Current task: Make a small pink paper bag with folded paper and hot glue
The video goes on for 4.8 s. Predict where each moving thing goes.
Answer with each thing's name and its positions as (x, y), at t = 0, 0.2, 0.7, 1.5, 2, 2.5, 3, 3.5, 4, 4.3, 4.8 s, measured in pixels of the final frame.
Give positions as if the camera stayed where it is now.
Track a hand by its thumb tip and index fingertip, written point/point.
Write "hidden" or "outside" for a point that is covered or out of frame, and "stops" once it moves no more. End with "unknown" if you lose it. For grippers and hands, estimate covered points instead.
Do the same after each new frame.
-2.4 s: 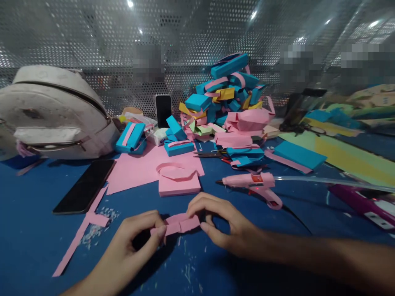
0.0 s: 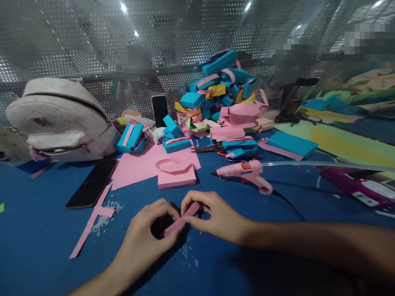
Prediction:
left hand: (184, 219)/(180, 227) (183, 220)/(180, 229) (180, 217)/(180, 226) (172, 220)/(171, 217) (205, 190)/(211, 179) (246, 180)/(251, 147) (249, 174)/(259, 145) (251, 176)/(260, 144) (248, 175)/(261, 144) (239, 164)/(256, 130) (156, 220)/(164, 222)
right hand: (187, 219)/(184, 216) (186, 218)/(184, 216) (186, 218)/(184, 216) (197, 221)/(186, 211) (302, 165)/(290, 153) (287, 160)/(277, 158) (287, 159)/(285, 163) (297, 159)/(287, 165) (289, 162)/(276, 162) (303, 185)/(281, 180) (258, 190)/(252, 176)

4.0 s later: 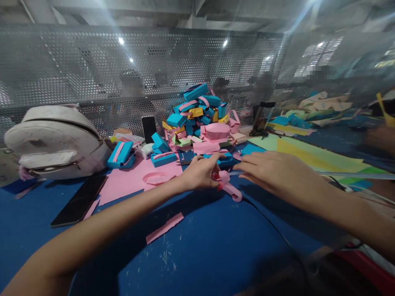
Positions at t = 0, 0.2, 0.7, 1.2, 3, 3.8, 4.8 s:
pink hot glue gun: (220, 178) (218, 180) (218, 180) (215, 182) (172, 213) (189, 203) (209, 194)
left hand: (220, 184)/(228, 158) (208, 175)/(218, 148) (138, 226)/(146, 228) unknown
right hand: (244, 171)/(238, 172) (245, 187)/(235, 185) (229, 197)/(226, 185) (211, 190)/(208, 197) (172, 225)/(160, 223) (188, 214)/(178, 211) (211, 206)/(205, 206)

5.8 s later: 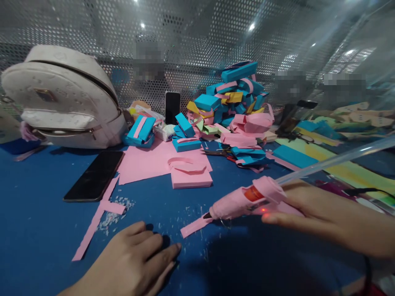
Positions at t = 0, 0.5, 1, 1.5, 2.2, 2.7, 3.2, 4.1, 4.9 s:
pink hot glue gun: (249, 199) (224, 209) (224, 208) (245, 201) (263, 195) (267, 193) (249, 199) (220, 210) (247, 200)
right hand: (261, 214)/(237, 209) (238, 230)/(205, 218) (238, 228)/(209, 219) (259, 219)/(230, 211) (274, 210)/(264, 213) (281, 210)/(261, 207) (262, 216)/(237, 208) (235, 230)/(209, 218) (259, 214)/(232, 205)

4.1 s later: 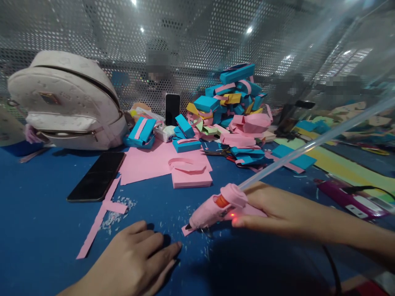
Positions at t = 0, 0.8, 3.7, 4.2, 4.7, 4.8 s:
pink hot glue gun: (220, 207) (248, 196) (239, 198) (260, 191) (275, 196) (285, 187)
left hand: (173, 254)/(181, 250) (172, 253)/(185, 247) (170, 254)/(183, 249) (170, 249)/(178, 253) (168, 234)/(163, 244) (167, 226)/(162, 227)
right hand: (234, 226)/(209, 215) (258, 211)/(232, 203) (247, 211)/(222, 207) (265, 203)/(247, 200) (270, 203)/(270, 215) (271, 194)/(264, 210)

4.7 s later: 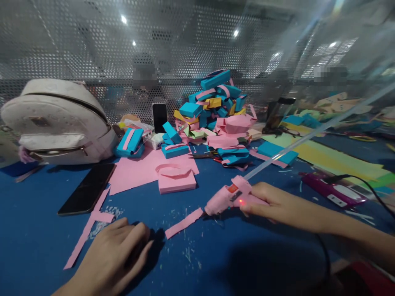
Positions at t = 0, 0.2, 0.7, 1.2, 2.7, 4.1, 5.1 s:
short folded pink paper strip: (185, 223) (185, 223) (185, 223) (185, 223) (182, 222) (184, 172) hidden
pink hot glue gun: (230, 196) (235, 187) (246, 164) (248, 170) (283, 186) stops
left hand: (148, 240)/(143, 249) (148, 232)/(145, 233) (151, 212)/(152, 203) (156, 231)/(156, 223) (164, 231)/(159, 241) (173, 174)/(173, 165) (170, 173)/(167, 167)
right hand: (238, 202)/(244, 213) (238, 194)/(239, 210) (244, 171)/(244, 176) (248, 177)/(244, 179) (201, 232)/(205, 225) (212, 186)/(214, 187) (179, 190)/(179, 184)

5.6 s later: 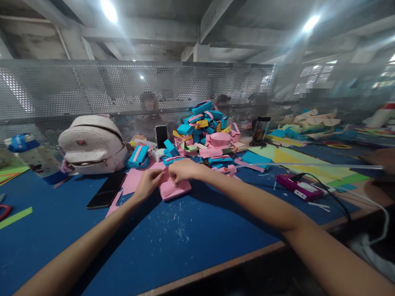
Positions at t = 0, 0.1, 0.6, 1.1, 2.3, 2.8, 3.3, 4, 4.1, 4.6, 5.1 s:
small pink paper bag with handle: (175, 187) (175, 186) (174, 186) (173, 186) (173, 180) (173, 177) (171, 178) (171, 180) (173, 181) (172, 179) (173, 175)
right hand: (177, 184)/(176, 182) (177, 184)/(176, 182) (173, 186)/(176, 181) (173, 182)/(172, 177) (177, 186)/(176, 176) (180, 182)/(179, 173) (181, 181)/(179, 174) (178, 185)/(178, 174) (176, 189)/(177, 176) (180, 186)/(179, 174) (182, 181)/(180, 173)

